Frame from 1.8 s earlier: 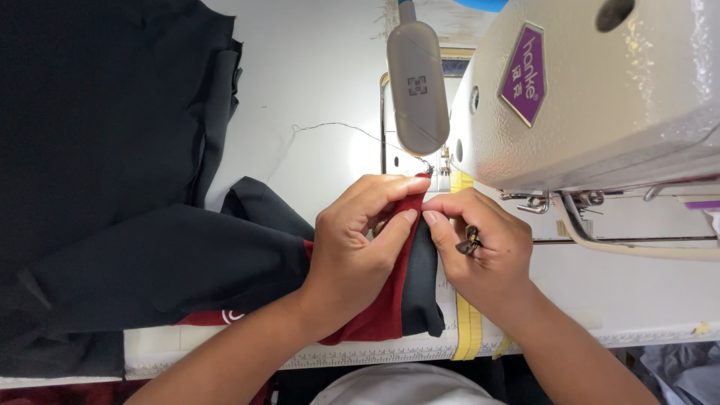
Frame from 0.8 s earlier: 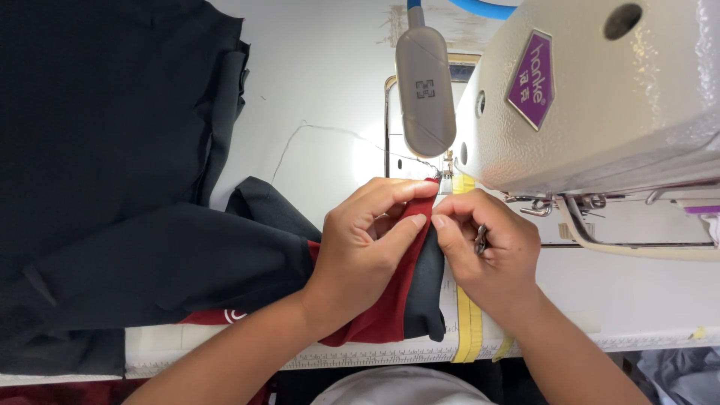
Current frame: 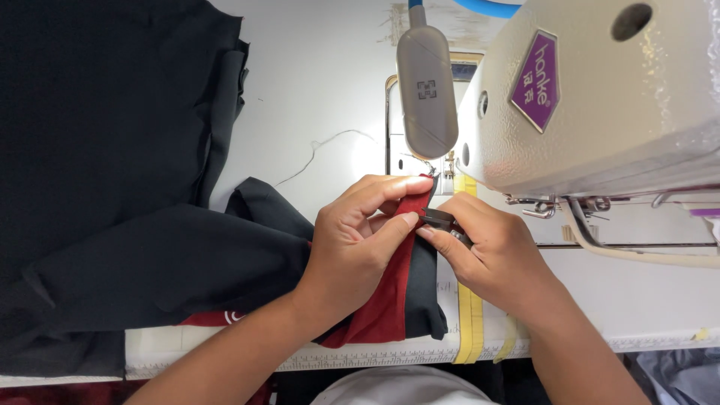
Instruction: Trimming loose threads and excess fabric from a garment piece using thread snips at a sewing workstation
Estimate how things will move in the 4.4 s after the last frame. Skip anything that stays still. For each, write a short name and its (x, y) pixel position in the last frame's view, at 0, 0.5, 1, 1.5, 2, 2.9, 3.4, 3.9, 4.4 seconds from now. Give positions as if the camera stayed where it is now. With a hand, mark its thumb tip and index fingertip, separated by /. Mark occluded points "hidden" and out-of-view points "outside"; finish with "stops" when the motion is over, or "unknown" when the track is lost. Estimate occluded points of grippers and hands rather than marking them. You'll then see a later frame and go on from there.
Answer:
black and red garment piece: (391, 295) (390, 294) (384, 291) (387, 290) (385, 290) (390, 290) (384, 296) (394, 306) (396, 310)
black thread snips: (443, 223) (444, 225) (459, 223) (469, 211) (464, 216) (474, 214) (478, 233) (484, 235) (471, 271)
left hand: (411, 213)/(428, 185) (409, 213)/(424, 187) (416, 212)/(417, 171) (421, 211)/(417, 176) (403, 199)/(415, 178) (412, 201)/(404, 187) (410, 207)/(412, 185) (428, 222)/(426, 193) (421, 230)/(423, 223)
right hand: (426, 229)/(439, 233) (430, 230)/(453, 240) (422, 220)/(426, 226) (430, 210)/(424, 225) (424, 215)/(419, 234) (432, 206)/(427, 222) (441, 215)/(436, 197) (442, 209)/(438, 208) (441, 220)/(437, 222)

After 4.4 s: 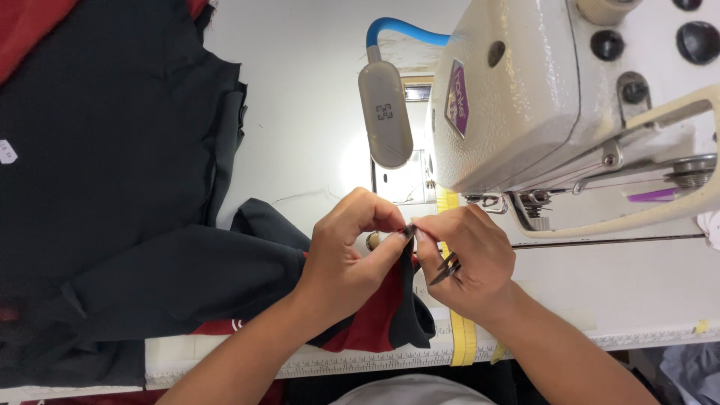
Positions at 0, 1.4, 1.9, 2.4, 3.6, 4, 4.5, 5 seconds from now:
black and red garment piece: (380, 308) (373, 342) (371, 344) (362, 303) (373, 296) stops
black thread snips: (447, 269) (461, 336) (465, 322) (405, 299) (453, 233) (432, 229) (424, 229) (429, 223)
left hand: (400, 235)/(400, 228) (408, 279)/(406, 277) (415, 266)/(423, 264) (386, 220)/(393, 209) (386, 208)/(383, 213) (375, 204)/(375, 190) (388, 216)/(390, 196) (387, 216)/(390, 196)
right hand: (417, 225)/(413, 226) (435, 286)/(436, 275) (439, 278)/(438, 268) (389, 260)/(384, 241) (420, 217)/(415, 231) (420, 229)/(416, 239) (410, 226)/(404, 241) (428, 217)/(421, 235)

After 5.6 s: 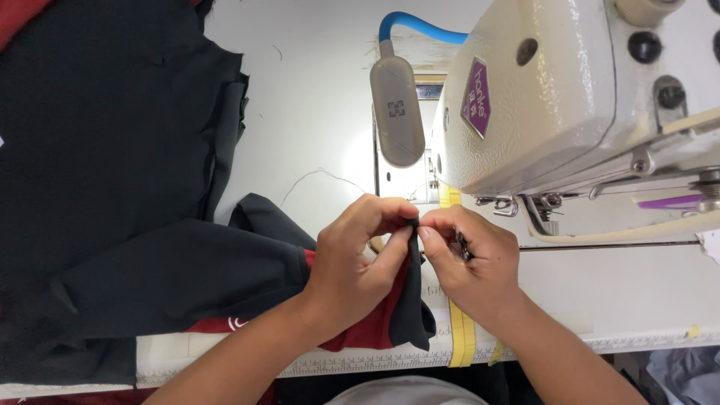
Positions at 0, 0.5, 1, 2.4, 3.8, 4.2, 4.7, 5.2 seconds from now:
black and red garment piece: (385, 309) (383, 302) (385, 307) (382, 309) (374, 296) (374, 297) (373, 305) (377, 304)
black thread snips: (461, 243) (464, 241) (461, 243) (460, 251) (444, 227) (442, 224) (448, 220) (455, 220)
left hand: (404, 229)/(413, 212) (406, 225)/(416, 206) (409, 229)/(419, 212) (408, 229)/(413, 213) (398, 216)/(398, 195) (400, 220)/(401, 196) (413, 228)/(411, 203) (407, 224)/(413, 205)

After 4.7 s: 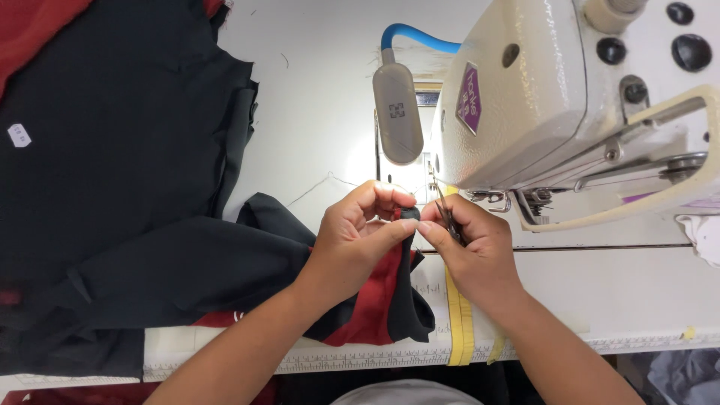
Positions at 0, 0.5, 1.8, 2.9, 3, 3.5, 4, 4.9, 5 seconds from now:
black and red garment piece: (375, 298) (379, 297) (378, 299) (382, 301) (381, 301) (380, 295) (382, 295) (388, 298) (389, 298)
black thread snips: (447, 217) (454, 218) (452, 223) (456, 225) (459, 227) (455, 222) stops
left hand: (414, 224)/(412, 201) (408, 221)/(414, 202) (404, 227)/(412, 212) (405, 220)/(410, 196) (407, 225)/(411, 198) (399, 213)/(403, 194) (399, 213)/(407, 193) (408, 224)/(412, 200) (404, 219)/(409, 198)

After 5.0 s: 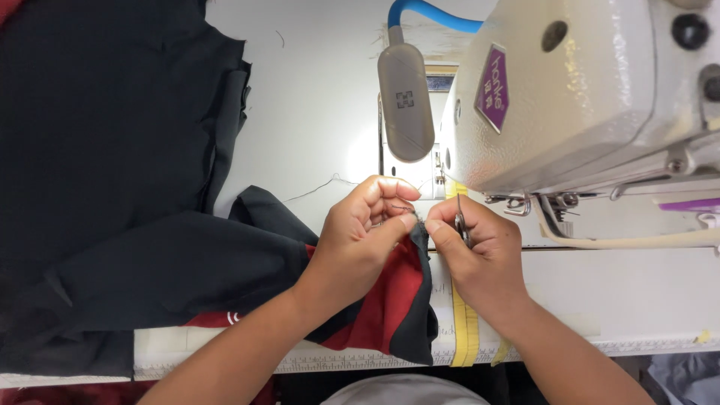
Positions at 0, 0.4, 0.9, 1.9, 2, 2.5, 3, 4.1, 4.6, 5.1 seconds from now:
black and red garment piece: (390, 301) (391, 300) (385, 297) (386, 293) (386, 292) (387, 289) stops
black thread snips: (461, 224) (459, 223) (448, 254) (469, 219) (470, 219) (464, 227) (448, 217) stops
left hand: (408, 217)/(414, 194) (407, 220)/(416, 200) (409, 222)/(414, 187) (413, 213)/(415, 216) (413, 219)/(415, 217) (406, 213)/(415, 213) (406, 205)/(409, 214) (405, 205)/(405, 217) (407, 207)/(411, 222) (409, 210)/(412, 222)
right hand: (432, 217)/(429, 230) (431, 217)/(427, 234) (415, 233)/(425, 237) (434, 221)/(433, 231) (434, 222)/(432, 232) (430, 217)/(436, 219) (432, 217)/(456, 214) (433, 218)/(454, 220) (437, 218)/(448, 221) (439, 220)/(450, 225)

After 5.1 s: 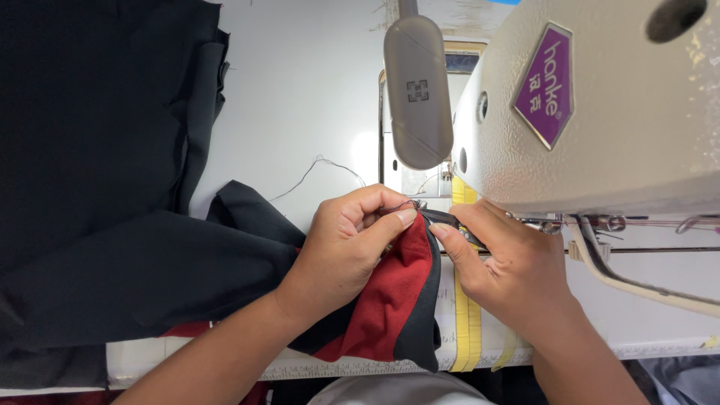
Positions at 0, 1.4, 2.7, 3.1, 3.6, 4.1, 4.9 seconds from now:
black and red garment piece: (387, 298) (388, 303) (387, 303) (389, 304) (388, 303) (383, 300) (371, 286)
black thread snips: (452, 224) (445, 225) (453, 228) (457, 229) (460, 230) (463, 230) (431, 229)
left hand: (413, 213)/(415, 227) (415, 220)/(419, 227) (415, 221)/(419, 231) (415, 222)/(422, 230) (415, 223)/(422, 229) (409, 215)/(413, 225) (398, 232)/(400, 228)
right hand: (446, 224)/(457, 228) (451, 226)/(458, 262) (447, 230)/(451, 249) (446, 235)/(448, 248) (446, 238)/(454, 240) (426, 235)/(435, 236) (405, 246)/(404, 239)

